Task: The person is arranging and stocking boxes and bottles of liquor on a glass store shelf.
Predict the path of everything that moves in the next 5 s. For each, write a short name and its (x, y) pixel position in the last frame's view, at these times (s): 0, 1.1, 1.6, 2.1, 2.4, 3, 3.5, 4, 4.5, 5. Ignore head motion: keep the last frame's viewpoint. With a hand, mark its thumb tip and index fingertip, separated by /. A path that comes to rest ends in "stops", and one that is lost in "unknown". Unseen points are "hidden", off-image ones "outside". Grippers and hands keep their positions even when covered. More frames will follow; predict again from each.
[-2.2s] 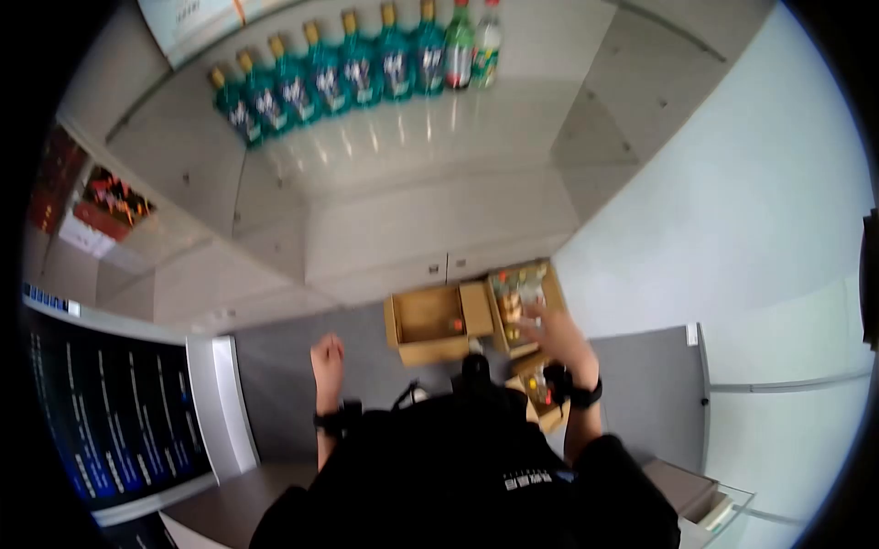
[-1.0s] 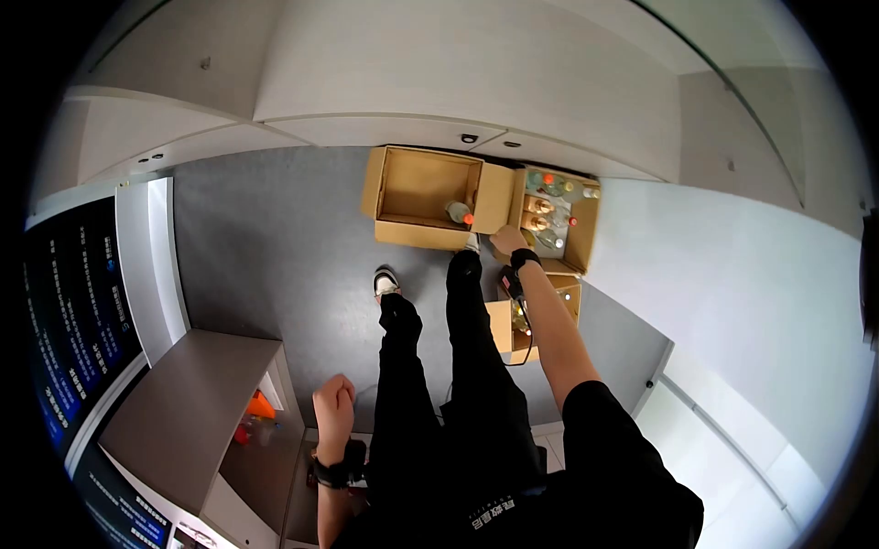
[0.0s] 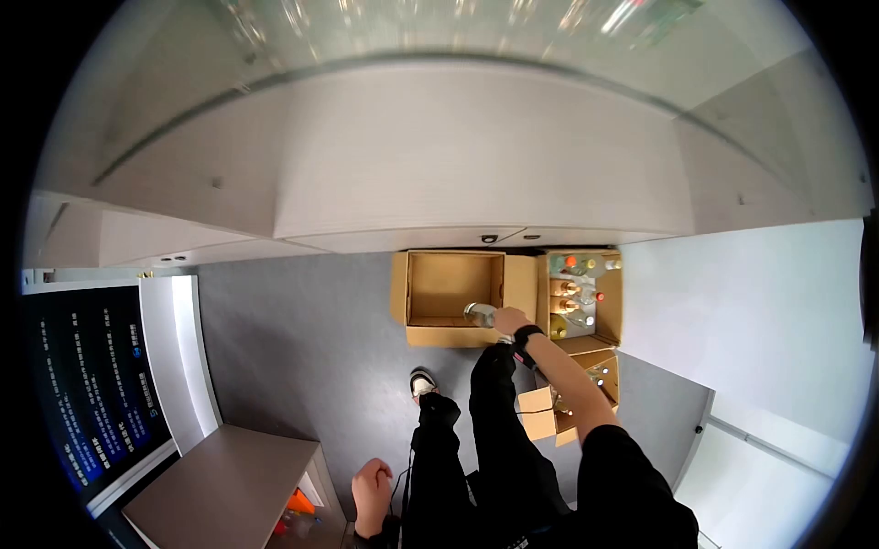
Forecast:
clear orange-capped bottle with gold and purple label: (482, 316) (709, 486) (738, 311) (759, 181) (757, 123) (707, 60) (698, 60) (693, 61) (668, 25) (648, 1)

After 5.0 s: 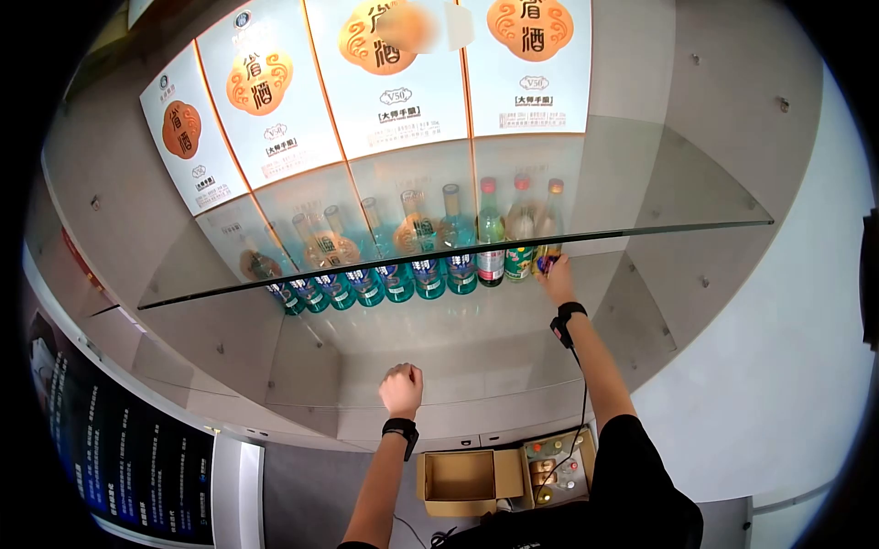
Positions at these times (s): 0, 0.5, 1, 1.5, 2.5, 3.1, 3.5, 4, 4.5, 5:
clear orange-capped bottle with gold and purple label: (536, 450) (536, 450) (536, 450) (536, 450) (536, 450) (547, 455) (592, 504) (569, 508) (583, 476) (634, 387)
left hand: (412, 365)/(410, 374) (412, 364)/(410, 374) (412, 364)/(409, 374) (416, 362)/(411, 370) (433, 474)/(422, 466) (458, 517)/(446, 526) (539, 532)/(542, 500) (558, 534)/(565, 503) (576, 486)/(586, 474) (485, 358)/(466, 340)
right hand: (535, 272)/(555, 257) (534, 266)/(555, 249) (537, 268)/(557, 253) (587, 394)/(586, 380) (539, 450)/(542, 443) (554, 457)/(558, 458) (628, 490)/(633, 488) (601, 528)/(613, 498) (548, 531)/(583, 486) (606, 434)/(620, 393)

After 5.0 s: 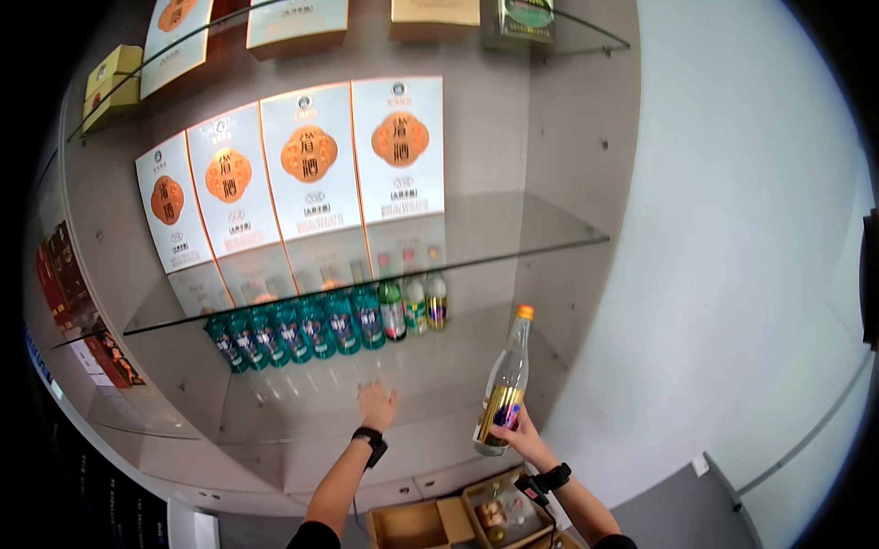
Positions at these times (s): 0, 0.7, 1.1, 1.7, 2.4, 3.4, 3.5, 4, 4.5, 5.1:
clear orange-capped bottle with gold and purple label: (505, 386) (493, 335) (491, 336) (479, 323) (460, 293) (459, 287) (459, 286) (460, 288) (455, 294) (455, 294)
right hand: (490, 425)/(498, 395) (479, 362)/(496, 340) (475, 363)/(494, 340) (467, 350)/(482, 330) (450, 319)/(466, 299) (450, 314)/(462, 292) (450, 315)/(462, 293) (450, 315)/(463, 292) (456, 325)/(472, 304) (532, 460)/(525, 443)

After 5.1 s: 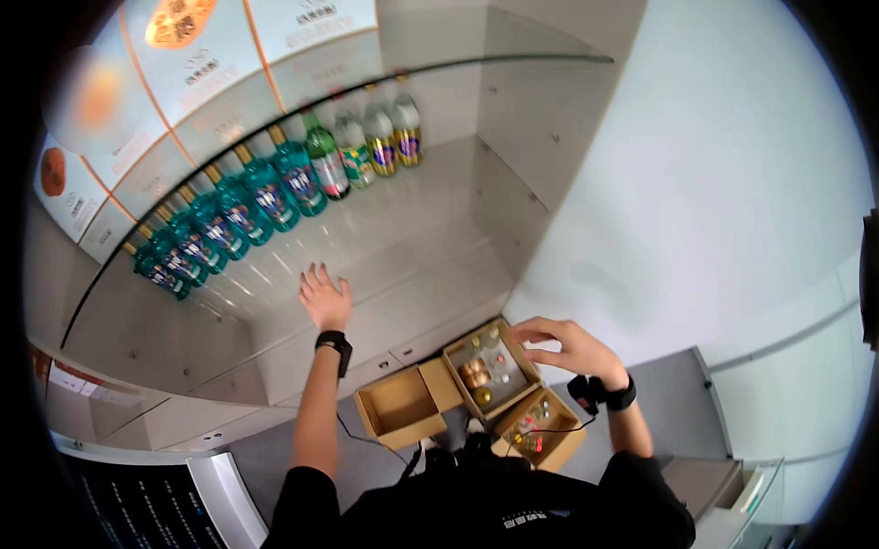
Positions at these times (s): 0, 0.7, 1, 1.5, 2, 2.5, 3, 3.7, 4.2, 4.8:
clear gold-capped bottle with red and white label: (474, 346) (474, 346) (474, 346) (474, 343) (478, 349) (521, 377) (517, 409) (464, 362) (473, 305) (470, 185)
left hand: (339, 278)/(320, 261) (379, 330)/(386, 332) (443, 398)/(445, 403) (412, 436)/(416, 440) (408, 443)/(410, 448) (471, 426)/(469, 408) (514, 437)/(510, 385) (440, 363)/(471, 348) (458, 306)/(451, 284) (352, 271)/(335, 252)
right hand: (527, 348)/(516, 324) (537, 402)/(541, 394) (498, 400)/(498, 395) (473, 342)/(478, 336) (480, 350)/(481, 346) (540, 374)/(544, 369) (565, 389)/(559, 370) (464, 439)/(490, 359) (459, 359)/(465, 307) (450, 214)/(470, 181)

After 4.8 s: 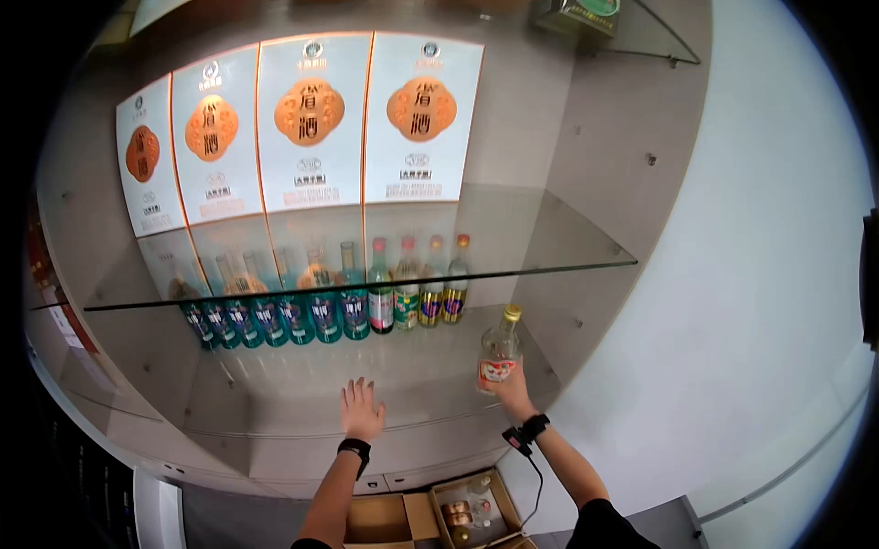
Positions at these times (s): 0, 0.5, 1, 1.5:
clear gold-capped bottle with red and white label: (500, 354) (483, 346) stops
right hand: (478, 376)/(500, 351) (463, 366)/(488, 346) (463, 370)/(488, 350) (467, 375)/(489, 357)

